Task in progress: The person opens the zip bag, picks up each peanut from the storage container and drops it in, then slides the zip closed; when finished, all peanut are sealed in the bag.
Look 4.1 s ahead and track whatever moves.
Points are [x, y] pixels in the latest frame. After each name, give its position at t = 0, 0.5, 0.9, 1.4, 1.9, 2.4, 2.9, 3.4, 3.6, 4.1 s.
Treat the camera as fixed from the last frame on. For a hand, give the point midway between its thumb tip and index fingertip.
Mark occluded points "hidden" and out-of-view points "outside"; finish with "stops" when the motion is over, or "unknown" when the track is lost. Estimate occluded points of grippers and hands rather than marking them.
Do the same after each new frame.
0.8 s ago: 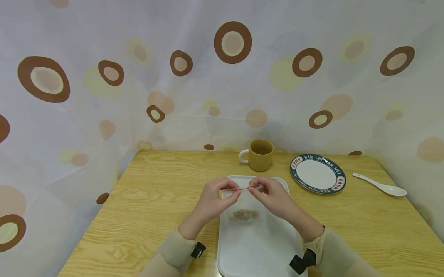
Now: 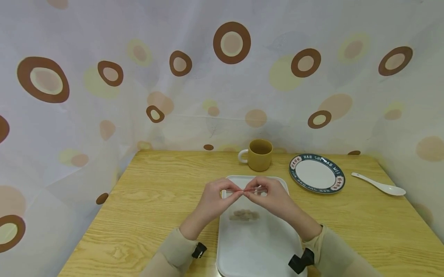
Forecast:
clear zip bag with peanuts: [243, 205] [244, 206] [247, 205] [244, 205] [241, 202] [242, 202] [227, 202] [206, 199] [200, 203] [195, 210]
left hand: [247, 191] [244, 192] [242, 193] [237, 192] [233, 188] [234, 185] [228, 188] [206, 185] [201, 190] [196, 197]
right hand: [248, 191] [254, 191] [264, 192] [263, 190] [264, 188] [257, 183] [248, 179] [227, 192] [222, 195] [217, 202]

